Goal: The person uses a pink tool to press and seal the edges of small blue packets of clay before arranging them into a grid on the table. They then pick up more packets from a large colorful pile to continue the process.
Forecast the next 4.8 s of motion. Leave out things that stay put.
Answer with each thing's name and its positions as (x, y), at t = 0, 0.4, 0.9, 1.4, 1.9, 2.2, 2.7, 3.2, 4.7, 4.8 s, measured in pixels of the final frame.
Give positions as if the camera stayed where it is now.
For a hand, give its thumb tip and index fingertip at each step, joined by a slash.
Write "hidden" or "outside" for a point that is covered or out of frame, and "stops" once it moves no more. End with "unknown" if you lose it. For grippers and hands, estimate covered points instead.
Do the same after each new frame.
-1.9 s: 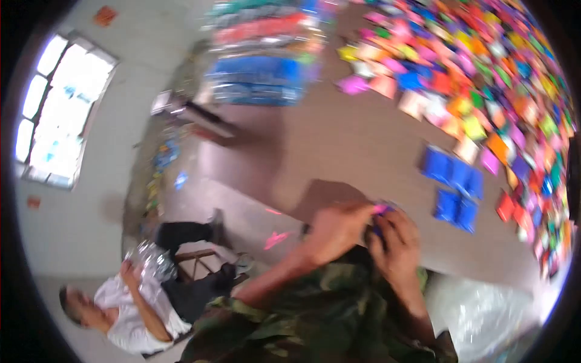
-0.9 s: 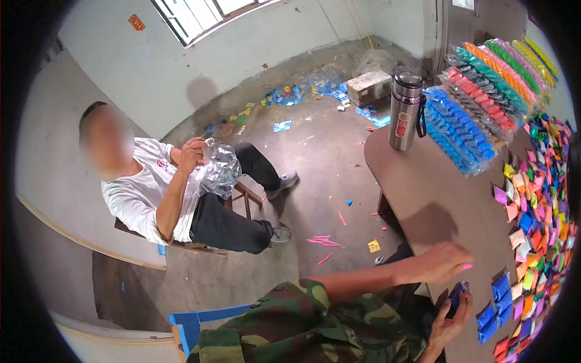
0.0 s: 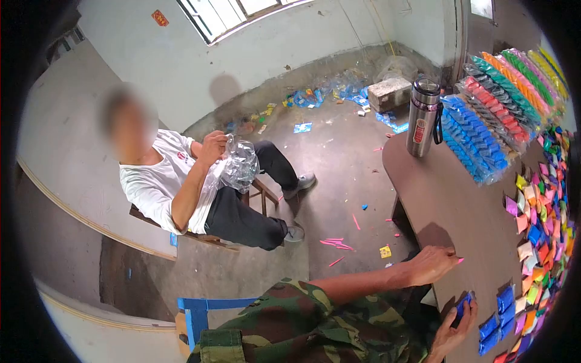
pink plastic tool: (458, 261) (453, 262) (453, 262) (457, 266) (457, 269) (458, 274) (460, 302) (462, 303) (486, 288) (489, 284)
left hand: (449, 268)/(452, 262) (443, 266)/(448, 260) (441, 265)/(446, 258) (445, 268)/(448, 261) (446, 271)/(452, 262) (448, 276)/(451, 269) (453, 302)/(450, 296) (457, 301)/(458, 298) (486, 285)/(483, 282) (486, 283)/(484, 281)

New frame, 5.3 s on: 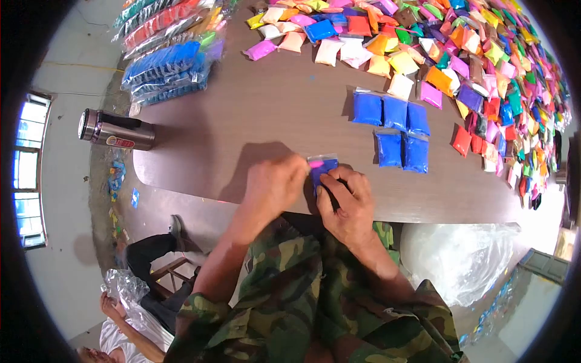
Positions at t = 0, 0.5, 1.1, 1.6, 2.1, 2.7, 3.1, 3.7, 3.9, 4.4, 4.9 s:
pink plastic tool: (313, 165) (290, 146) (285, 150) (283, 151) (285, 150) (271, 102) stops
blue clay packet: (324, 173) (323, 173) (324, 174) (356, 147) (364, 136) (364, 145) stops
magenta clay packet: hidden hidden hidden hidden (386, 3) (386, 3) (386, 3) (386, 3) outside (309, 10) (313, 10)
left hand: (302, 165)/(299, 165) (285, 150)/(280, 150) (279, 154)/(275, 154) (281, 157)/(276, 155) (281, 156)/(276, 155) (267, 109)/(263, 109) stops
right hand: (322, 192)/(324, 178) (321, 196)/(324, 180) (309, 222)/(321, 182) (327, 196)/(353, 156) (329, 184)/(361, 143) (384, 127)/(396, 104) (423, 96)/(430, 86) (390, 10)/(402, 8) outside (307, 18)/outside (398, 34)/(403, 29)

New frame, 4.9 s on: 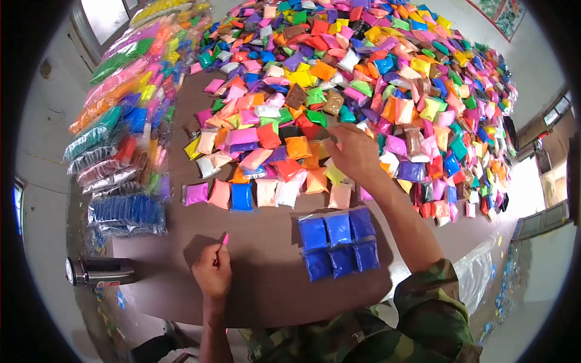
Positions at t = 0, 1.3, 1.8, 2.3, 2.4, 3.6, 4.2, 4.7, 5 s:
blue clay packet: hidden hidden hidden hidden hidden (401, 108) (400, 113) (388, 134) (334, 238)
white clay packet: (267, 112) (314, 108) (318, 136) (340, 147) (341, 147) (316, 148) stops
right hand: (328, 141)/(333, 130) (294, 116)/(311, 100) (318, 148)/(325, 125) (347, 142)/(338, 136) (347, 141)/(337, 139) (410, 116)/(410, 109) (393, 112)/(399, 106) (398, 137)/(399, 142) (349, 239)/(344, 232)

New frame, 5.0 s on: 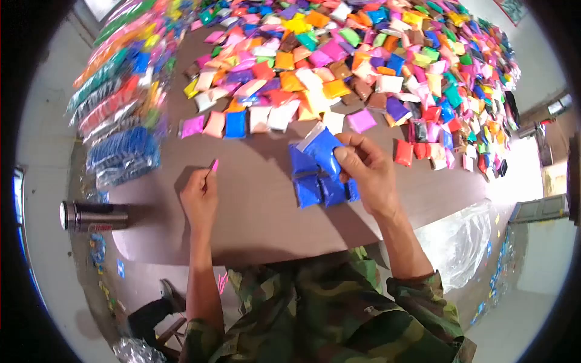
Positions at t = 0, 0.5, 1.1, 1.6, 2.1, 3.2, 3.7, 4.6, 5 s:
pink plastic tool: (214, 168) (216, 169) (215, 169) (256, 216) (275, 217) (239, 227) (283, 231) (239, 215) (234, 227)
blue clay packet: (323, 150) (269, 226) (268, 224) (271, 224) (276, 221) (271, 229) (282, 233) (300, 226) (320, 211)
left hand: (211, 173)/(210, 175) (212, 176)/(211, 179) (212, 175)/(211, 176) (248, 222)/(245, 221) (266, 223)/(263, 223) (236, 234)/(234, 238) (278, 239)/(273, 237) (236, 221)/(231, 217) (320, 223)/(313, 209)
right hand: (338, 147)/(333, 145) (274, 253)/(271, 235) (265, 269)/(265, 227) (280, 261)/(275, 231) (278, 258)/(276, 230) (275, 245)/(278, 229) (295, 228)/(299, 221) (315, 226)/(317, 220) (338, 219)/(336, 211)

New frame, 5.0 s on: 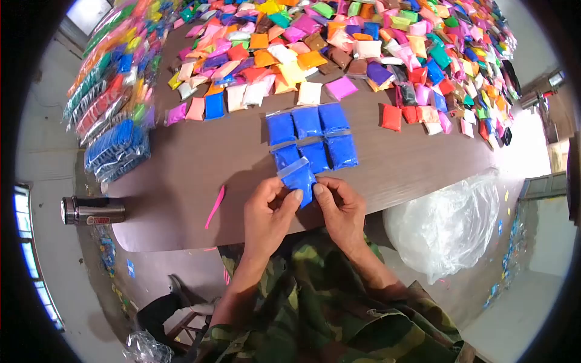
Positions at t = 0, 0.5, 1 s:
blue clay packet: (298, 181) (318, 157) (323, 155)
left hand: (297, 193)/(291, 180) (307, 163)/(297, 149) (306, 163)/(295, 154)
right hand: (316, 187)/(316, 181) (350, 172)/(355, 153) (354, 176)/(362, 155)

